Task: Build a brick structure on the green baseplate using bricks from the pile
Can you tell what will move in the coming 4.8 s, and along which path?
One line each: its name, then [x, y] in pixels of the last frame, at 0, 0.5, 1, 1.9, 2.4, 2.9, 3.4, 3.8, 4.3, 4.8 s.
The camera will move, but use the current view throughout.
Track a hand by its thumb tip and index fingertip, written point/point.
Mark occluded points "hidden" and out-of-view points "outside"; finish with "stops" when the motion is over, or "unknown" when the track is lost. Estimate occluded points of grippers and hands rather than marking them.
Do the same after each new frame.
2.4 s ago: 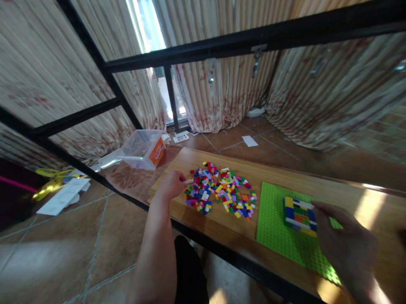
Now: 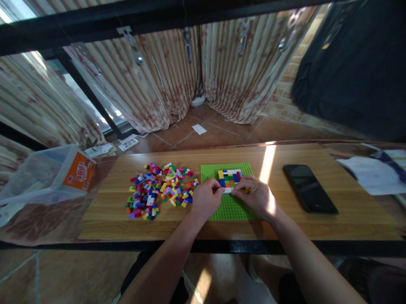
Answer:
green baseplate with brick structure: [229, 191] [238, 194] [241, 199] [245, 202] [235, 201] stops
long white brick: [228, 190] [239, 194] [247, 197] [249, 197] [245, 197] stops
dark green brick: hidden hidden hidden hidden hidden hidden hidden [172, 171] [196, 175] hidden
left hand: [222, 188]/[220, 191] [239, 209]/[236, 194] [230, 192]/[224, 172] [223, 197]/[222, 176] [210, 186]/[212, 171] [169, 173]/[169, 163] [172, 171]/[174, 166] [173, 172]/[178, 165] [194, 178]/[198, 174] [201, 180]/[204, 181]
right hand: [232, 189]/[234, 191] [246, 174]/[240, 169] [262, 177]/[258, 185] unknown

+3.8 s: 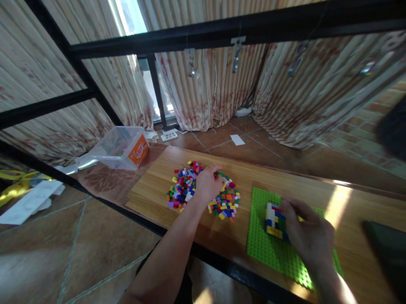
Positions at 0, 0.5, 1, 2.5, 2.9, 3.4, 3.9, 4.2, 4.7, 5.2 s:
dark green brick: [216, 175] [243, 188] hidden hidden hidden hidden hidden hidden [241, 196] [236, 192]
small white and yellow brick piece: hidden [250, 194] [252, 197] [250, 197] [235, 182] [243, 189] [244, 189] [242, 189] [250, 199] [244, 194]
left hand: [218, 177]/[223, 170] [240, 191]/[245, 188] [249, 195]/[250, 197] [248, 195]/[248, 201] [234, 182]/[234, 184] [240, 190]/[240, 197] [241, 189]/[241, 195] [239, 191]/[243, 192] [248, 205]/[251, 200] [242, 200]/[245, 197]
right hand: [284, 202]/[281, 203] [255, 203]/[256, 197] [254, 200]/[248, 199] [252, 203]/[246, 201] [244, 208]/[238, 200] [243, 202]/[246, 197] [248, 203]/[244, 201] [239, 207]/[237, 205] [249, 201]/[245, 199] [247, 202]/[243, 199]

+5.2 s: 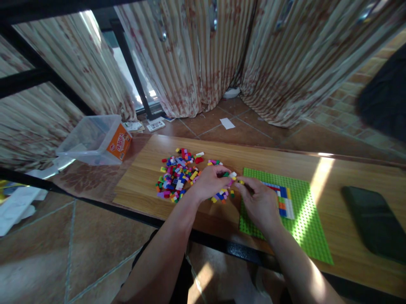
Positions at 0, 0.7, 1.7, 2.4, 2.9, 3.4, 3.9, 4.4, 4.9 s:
dark green brick: [226, 175] hidden [231, 178] [222, 170] [247, 182] [268, 181] [264, 183] stops
left hand: [232, 182]/[235, 179] [234, 180]/[239, 179] [232, 179]/[236, 175] [222, 172]/[228, 168] [245, 183]/[251, 178] [252, 181]/[260, 175] [255, 192]/[261, 186] [254, 192]/[260, 186] [254, 196]/[261, 177]
right hand: [237, 184]/[234, 181] [233, 186]/[235, 176] [233, 187]/[232, 178] [230, 189]/[225, 186] [244, 188]/[244, 177] [273, 185]/[269, 179] [271, 185]/[263, 181] [268, 185]/[262, 180] [266, 185]/[262, 180]

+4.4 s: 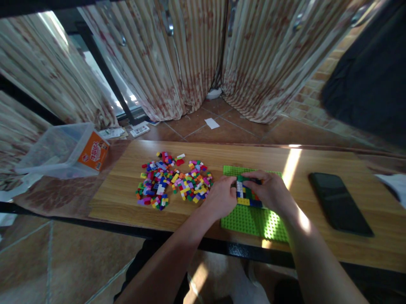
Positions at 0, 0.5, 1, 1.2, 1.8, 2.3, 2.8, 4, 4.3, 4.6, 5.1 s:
left hand: [233, 189]/[239, 182] [234, 193]/[239, 174] [233, 192]/[238, 173] [233, 191]/[235, 171] [236, 197]/[240, 187] [230, 186]/[235, 188] [197, 165]/[202, 161] [208, 179]/[217, 175] [188, 176]/[199, 169] [212, 178]/[213, 181] [189, 177]/[187, 179]
right hand: [245, 181]/[241, 176] [243, 180]/[240, 176] [245, 180]/[243, 173] [253, 173]/[250, 170] [245, 178]/[245, 179] [245, 176]/[245, 177] [208, 187]/[209, 183] [217, 177]/[214, 174] [216, 177]/[215, 176] [213, 179]/[213, 178] [220, 180]/[220, 179]

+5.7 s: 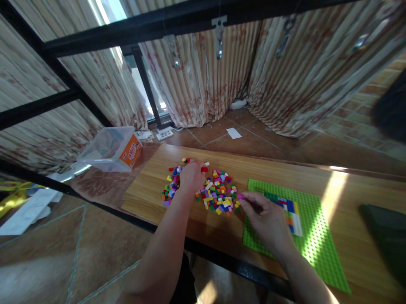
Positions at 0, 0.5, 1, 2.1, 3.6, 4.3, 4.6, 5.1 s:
small pink brick: [240, 196] [229, 194] hidden hidden hidden hidden hidden hidden
red brick: [204, 170] [203, 170] [240, 184] [232, 190] [288, 198] [288, 200] [283, 199] [283, 199]
lime green brick: hidden hidden hidden hidden [207, 165] [207, 165] [207, 165] [225, 171]
left hand: [203, 173]/[206, 169] [203, 171]/[205, 169] [241, 188]/[241, 184] [235, 186]/[230, 194] [277, 212]/[281, 196] [275, 208]/[281, 196] [264, 197]/[271, 181] [204, 169]/[207, 163]
right hand: [241, 200]/[238, 198] [231, 199]/[229, 196] [241, 194]/[241, 186] [235, 195]/[233, 186] [283, 200]/[281, 195] [283, 201]/[282, 194] [287, 201]/[284, 194] [287, 201]/[284, 197]

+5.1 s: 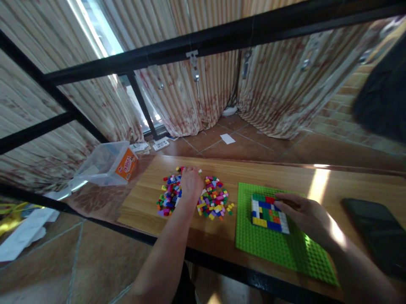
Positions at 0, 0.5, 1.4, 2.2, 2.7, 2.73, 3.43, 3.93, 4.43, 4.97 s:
lime green brick: [215, 177] [237, 182] [283, 199] [280, 200] [280, 200] [280, 200] hidden hidden hidden hidden
left hand: [197, 176]/[199, 171] [230, 185]/[235, 172] [251, 200]/[255, 187] [252, 203]/[260, 193] [253, 203]/[260, 194] [253, 203]/[260, 194] [275, 220]/[270, 198] [283, 230]/[270, 200] [271, 220]/[264, 198] [258, 209]/[250, 188]
right hand: [274, 201]/[273, 197] [280, 192]/[277, 189] [285, 201]/[281, 197] [280, 203]/[275, 198] [279, 203]/[275, 198] [279, 203]/[275, 198] [277, 197]/[276, 199] [277, 202]/[277, 203] [278, 200]/[278, 202] [278, 198]/[275, 199]

